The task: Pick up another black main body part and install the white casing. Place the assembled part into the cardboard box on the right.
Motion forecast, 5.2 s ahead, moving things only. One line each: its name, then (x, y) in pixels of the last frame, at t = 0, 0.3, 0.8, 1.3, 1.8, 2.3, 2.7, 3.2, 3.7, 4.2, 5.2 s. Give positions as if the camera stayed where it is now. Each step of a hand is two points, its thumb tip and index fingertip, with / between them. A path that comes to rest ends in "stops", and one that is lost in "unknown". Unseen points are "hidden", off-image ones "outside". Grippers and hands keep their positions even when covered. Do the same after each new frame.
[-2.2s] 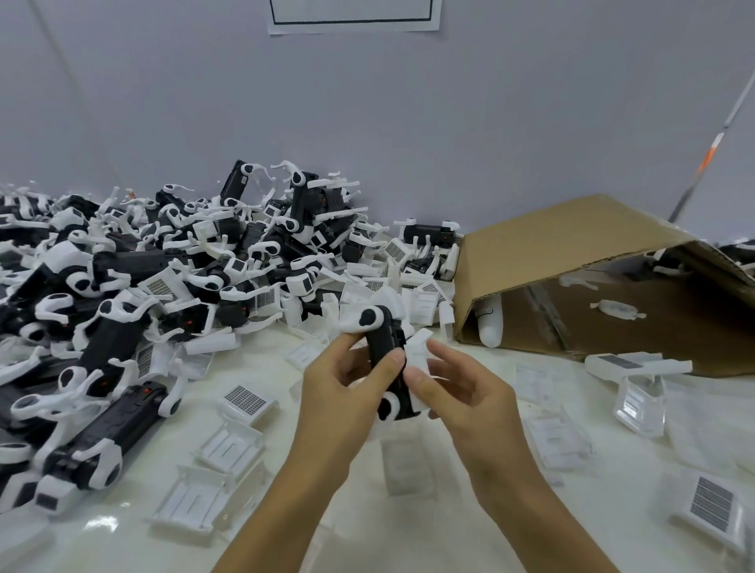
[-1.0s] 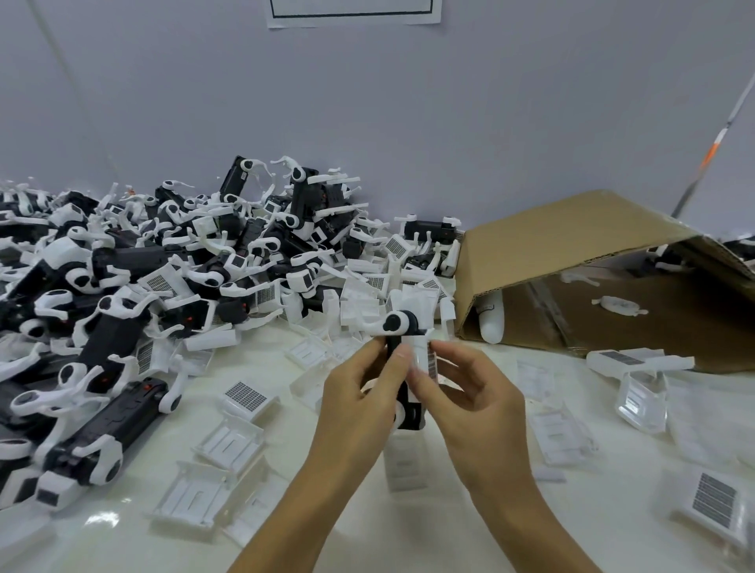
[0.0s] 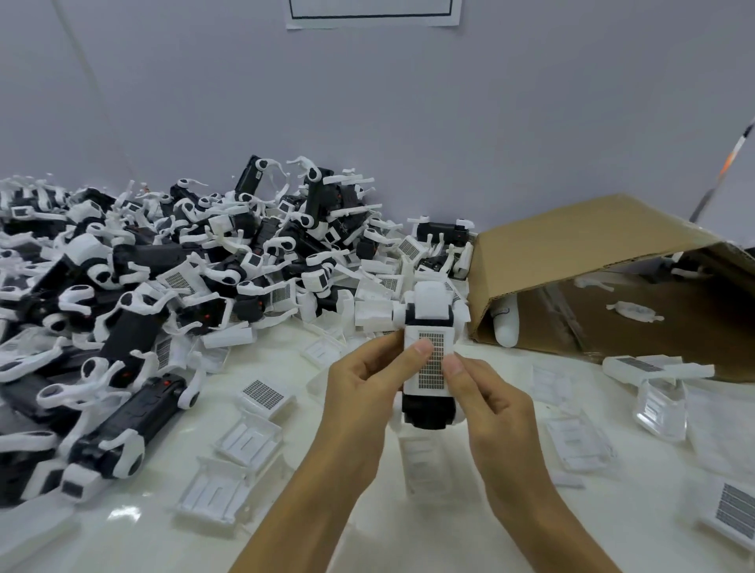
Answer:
black toy body with white legs: (428, 360) (426, 355) (554, 296) hidden hidden hidden hidden hidden hidden hidden hidden
white casing with grid pattern: (428, 360) (426, 354) (553, 279) hidden hidden hidden hidden hidden hidden hidden hidden
black toy body with white legs: hidden hidden hidden hidden hidden (295, 290) (408, 331) (453, 388) (417, 350) (418, 356) (462, 413)
left hand: (429, 345)/(431, 329) (421, 340)/(427, 329) (365, 316)/(376, 323) (394, 342)/(404, 355) (290, 322)/(293, 300) (284, 265)/(281, 263) (357, 316)/(367, 320) (475, 377)/(471, 405) (426, 359)/(431, 353) (426, 366)/(439, 352) (486, 464)/(457, 422)
right hand: (446, 364)/(422, 346) (439, 371)/(435, 340) (573, 289)/(558, 301) (593, 287)/(573, 291) (432, 386)/(419, 395) (432, 381)/(422, 389) (446, 369)/(445, 345) (456, 356)/(448, 329) (422, 395)/(402, 387) (423, 411)/(404, 381) (436, 393)/(454, 366)

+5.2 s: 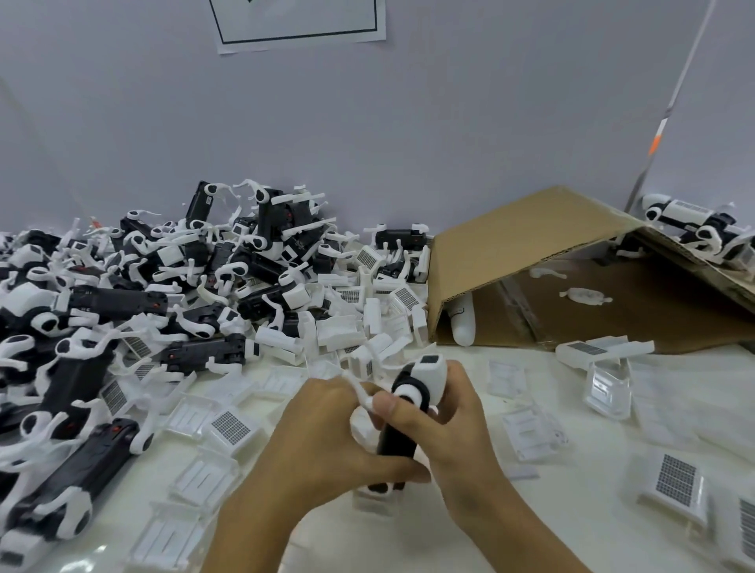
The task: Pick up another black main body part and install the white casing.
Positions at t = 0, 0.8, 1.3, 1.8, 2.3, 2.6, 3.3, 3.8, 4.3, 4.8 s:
black toy body with white legs: (405, 423) (354, 349) (362, 354) (361, 352) (362, 352) (359, 349) (333, 355) (379, 371) (384, 369) (398, 369)
white casing with grid pattern: (375, 499) (375, 499) (375, 499) (375, 499) (375, 499) (375, 499) (417, 383) (385, 375) (378, 374) (391, 375)
left hand: (431, 471)/(404, 432) (336, 340)/(374, 335) (335, 344)/(391, 345) (337, 343)/(395, 344) (337, 345)/(395, 345) (348, 348)/(384, 339) (347, 354)/(303, 293) (371, 355)/(367, 306) (380, 352)/(361, 306) (405, 373)/(375, 311)
right hand: (371, 409)/(398, 377) (349, 438)/(389, 347) (355, 427)/(371, 398) (357, 425)/(371, 404) (350, 429)/(374, 404) (382, 391)/(388, 361) (424, 370)/(439, 371) (385, 391)/(393, 343) (413, 355)/(403, 350) (419, 366)/(399, 349)

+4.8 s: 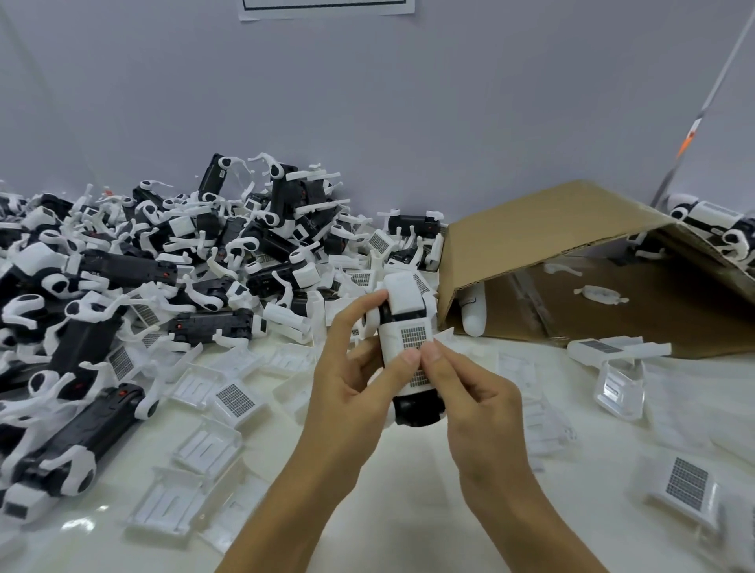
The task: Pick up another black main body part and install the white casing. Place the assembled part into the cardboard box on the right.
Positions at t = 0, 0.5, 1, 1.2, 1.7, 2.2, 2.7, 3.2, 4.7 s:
black toy body with white legs: (410, 351) (414, 346) (669, 162) hidden hidden hidden hidden hidden hidden
white casing with grid pattern: (409, 352) (410, 341) (656, 155) hidden hidden hidden hidden hidden hidden
black toy body with white legs: (212, 326) (212, 326) (212, 326) (212, 326) (212, 326) (278, 302) (376, 358) (362, 363) (336, 340)
left hand: (417, 356)/(391, 290) (356, 324)/(382, 298) (365, 319)/(399, 347) (368, 325)/(399, 351) (257, 334)/(265, 306) (246, 307)/(252, 303) (363, 352)/(394, 351) (377, 355)/(379, 349) (314, 341)/(359, 335)
right hand: (432, 349)/(413, 331) (416, 357)/(439, 360) (668, 144)/(672, 153) (533, 256)/(509, 254) (370, 395)/(357, 406) (355, 381)/(368, 358) (364, 415)/(383, 336) (329, 421)/(389, 336) (326, 436)/(358, 358)

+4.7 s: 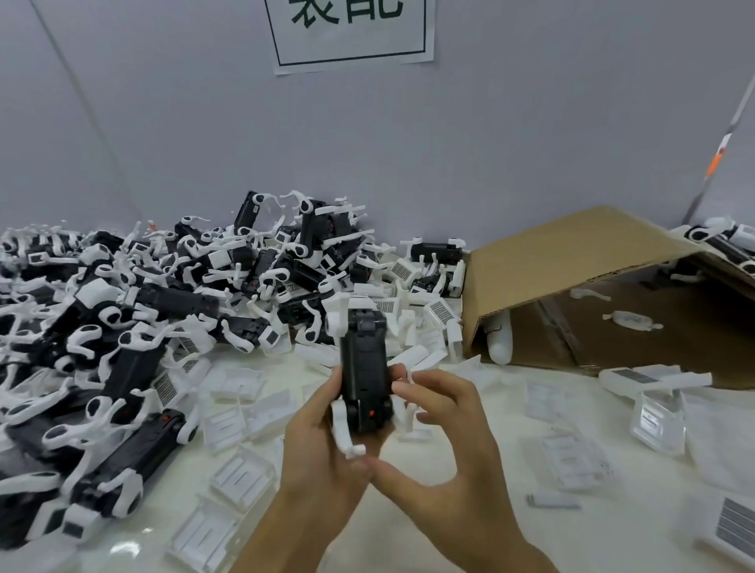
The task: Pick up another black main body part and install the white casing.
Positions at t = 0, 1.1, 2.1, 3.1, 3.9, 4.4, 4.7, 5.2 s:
black toy body with white legs: (366, 370) (378, 377) (309, 367) (379, 380) (390, 385) (409, 407) (396, 401) (597, 243)
white casing with grid pattern: hidden hidden (413, 463) (408, 391) (397, 392) (411, 411) (397, 403) (604, 225)
left hand: (344, 371)/(387, 365) (356, 382)/(403, 375) (344, 364)/(348, 353) (406, 419)/(401, 370) (400, 379)/(399, 371) (418, 396)/(424, 386) (395, 386)/(416, 390) unknown
right hand: (358, 465)/(388, 389) (372, 447)/(376, 399) (393, 457)/(378, 406) (389, 439)/(405, 363) (393, 426)/(407, 367) (428, 399)/(403, 391) (396, 401)/(390, 381) (602, 218)/(597, 235)

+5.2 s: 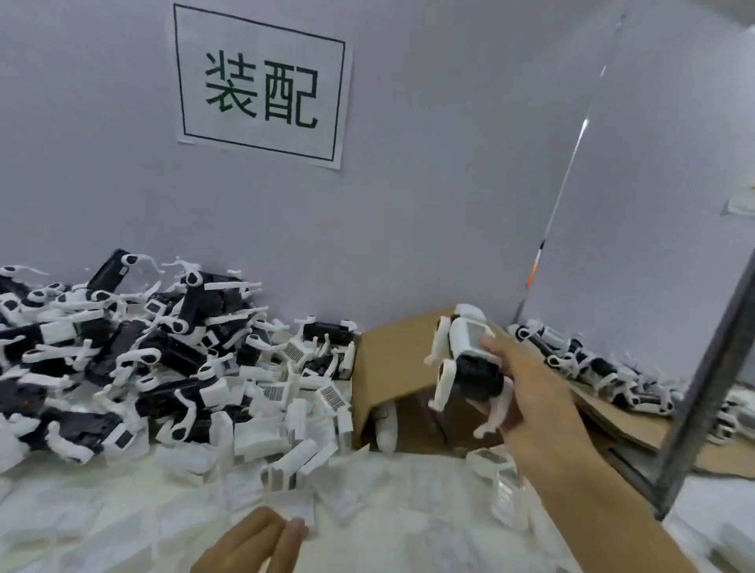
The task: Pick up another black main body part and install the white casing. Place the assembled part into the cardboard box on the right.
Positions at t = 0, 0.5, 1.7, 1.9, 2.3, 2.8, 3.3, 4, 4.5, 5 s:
black toy body with white legs: outside outside (153, 405) (240, 491) (327, 481) (319, 482) (335, 495) (366, 523) (355, 525) (299, 491)
right hand: (471, 337)/(467, 345) (324, 481)/(311, 501) (281, 501)/(303, 471) outside/(294, 473) (346, 509)/(336, 516) (316, 566)/(362, 484) (323, 563)/(360, 509) (356, 546)/(375, 496) (379, 519)/(352, 502) outside/(315, 525)

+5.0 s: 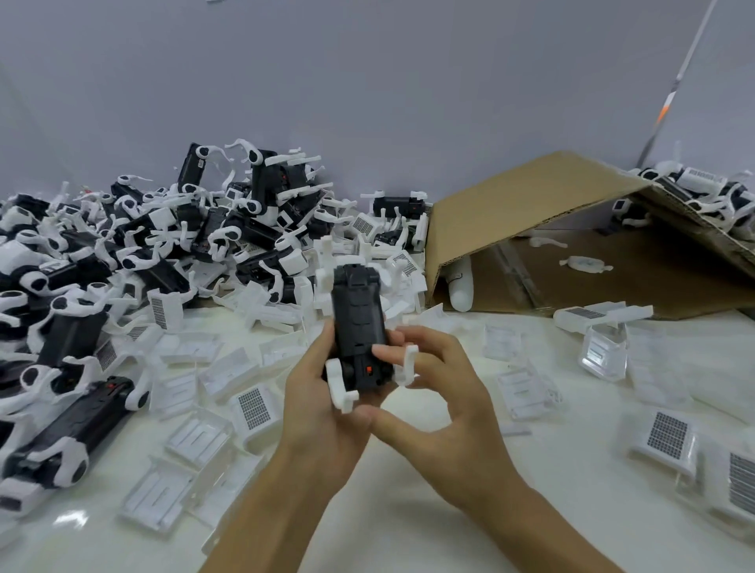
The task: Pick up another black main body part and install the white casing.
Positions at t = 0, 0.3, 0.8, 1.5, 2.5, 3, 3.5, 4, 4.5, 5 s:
black toy body with white legs: (360, 327) (371, 332) (369, 330) (370, 332) (397, 343) (405, 339) (420, 343) (413, 345) (409, 347) (408, 350)
white casing with grid pattern: hidden hidden hidden hidden (447, 343) (430, 345) (437, 342) (426, 353) (412, 351) (410, 353)
left hand: (339, 322)/(387, 315) (350, 325)/(400, 322) (344, 323)/(397, 324) (341, 335)/(393, 330) (398, 342)/(379, 320) (396, 355)/(389, 314) (413, 364)/(390, 310) (432, 354)/(369, 332) (406, 340)/(380, 306) (412, 339)/(380, 306)
right hand: (355, 415)/(370, 348) (369, 405)/(376, 380) (365, 399)/(374, 382) (361, 396)/(372, 365) (457, 340)/(452, 315) (429, 354)/(432, 321) (424, 354)/(442, 315) (406, 368)/(443, 319) (431, 344)/(399, 345) (427, 349)/(397, 342)

